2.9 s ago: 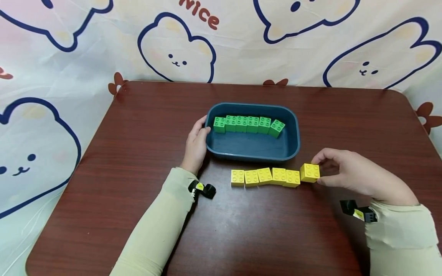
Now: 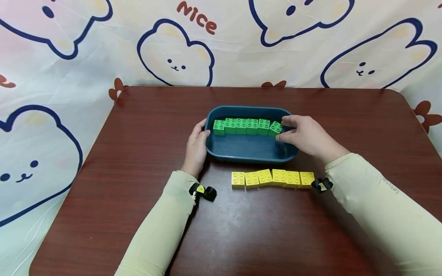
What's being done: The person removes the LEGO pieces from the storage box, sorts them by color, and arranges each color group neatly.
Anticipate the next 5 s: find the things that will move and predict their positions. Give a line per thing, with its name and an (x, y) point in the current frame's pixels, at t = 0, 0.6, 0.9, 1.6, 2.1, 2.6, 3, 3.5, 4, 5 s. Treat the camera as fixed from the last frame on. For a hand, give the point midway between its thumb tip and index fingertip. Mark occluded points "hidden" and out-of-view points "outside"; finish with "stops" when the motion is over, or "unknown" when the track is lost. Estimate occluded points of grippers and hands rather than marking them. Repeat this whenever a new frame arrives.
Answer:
green LEGO brick: (275, 129) (275, 128) (274, 129) (275, 130) (278, 136) (273, 150) (255, 174) (240, 194) (238, 201) (238, 202)
right hand: (275, 128) (271, 125) (271, 125) (272, 127) (276, 133) (271, 150) (255, 176) (238, 195) (234, 201) (233, 201)

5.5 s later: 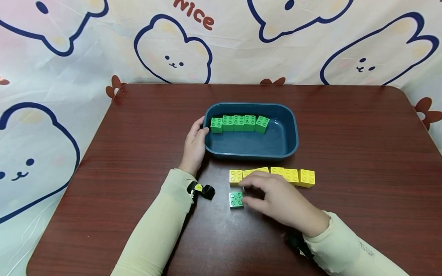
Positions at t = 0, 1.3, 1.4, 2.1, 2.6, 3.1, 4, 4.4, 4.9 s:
left hand: (203, 121) (206, 121) (206, 121) (206, 100) (248, 106) (263, 111) (263, 120) (264, 119) (266, 117)
right hand: (237, 193) (294, 131) stops

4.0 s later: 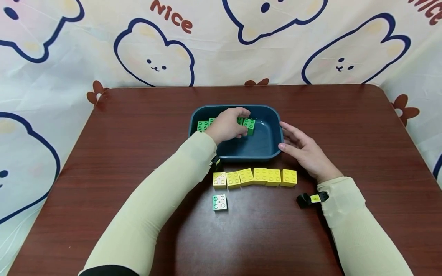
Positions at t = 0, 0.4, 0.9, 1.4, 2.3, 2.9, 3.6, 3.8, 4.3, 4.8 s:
green LEGO brick: (249, 126) (251, 126) (252, 123) (251, 121) (248, 162) (243, 186) (241, 193) (240, 194) stops
left hand: (245, 122) (247, 121) (248, 118) (246, 119) (243, 161) (238, 187) (237, 196) (236, 197) stops

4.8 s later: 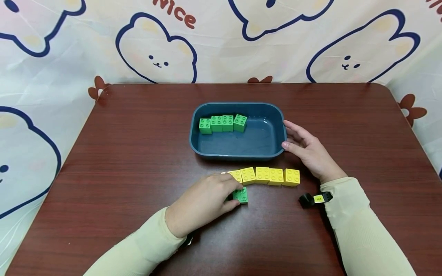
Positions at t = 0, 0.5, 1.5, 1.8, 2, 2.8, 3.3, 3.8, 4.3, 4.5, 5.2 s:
green LEGO brick: (240, 123) (240, 123) (240, 123) (240, 123) (240, 123) (240, 123) (240, 123) (240, 123) (244, 129) stops
left hand: (236, 198) (236, 198) (236, 196) (232, 182) (229, 165) (232, 128) (236, 123) (237, 122) (239, 124) stops

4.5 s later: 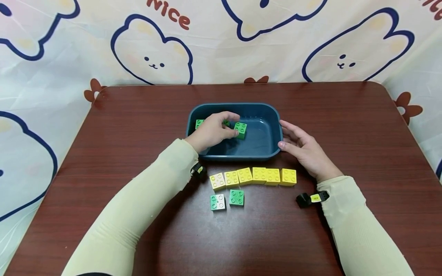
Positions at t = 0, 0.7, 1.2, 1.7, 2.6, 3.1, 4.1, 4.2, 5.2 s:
green LEGO brick: (240, 130) (242, 129) (243, 126) (244, 127) (254, 168) (256, 182) outside outside (259, 194)
left hand: (235, 126) (236, 126) (236, 123) (237, 126) (246, 166) (248, 180) (280, 240) (291, 266) (257, 194)

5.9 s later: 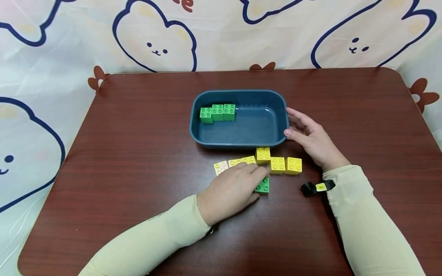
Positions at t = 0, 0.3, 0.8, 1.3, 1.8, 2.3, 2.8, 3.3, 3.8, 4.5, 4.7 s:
left hand: (259, 182) (258, 183) (258, 183) (254, 186) (251, 189) (253, 176) (222, 134) (207, 112) (212, 109) (228, 108) (230, 109)

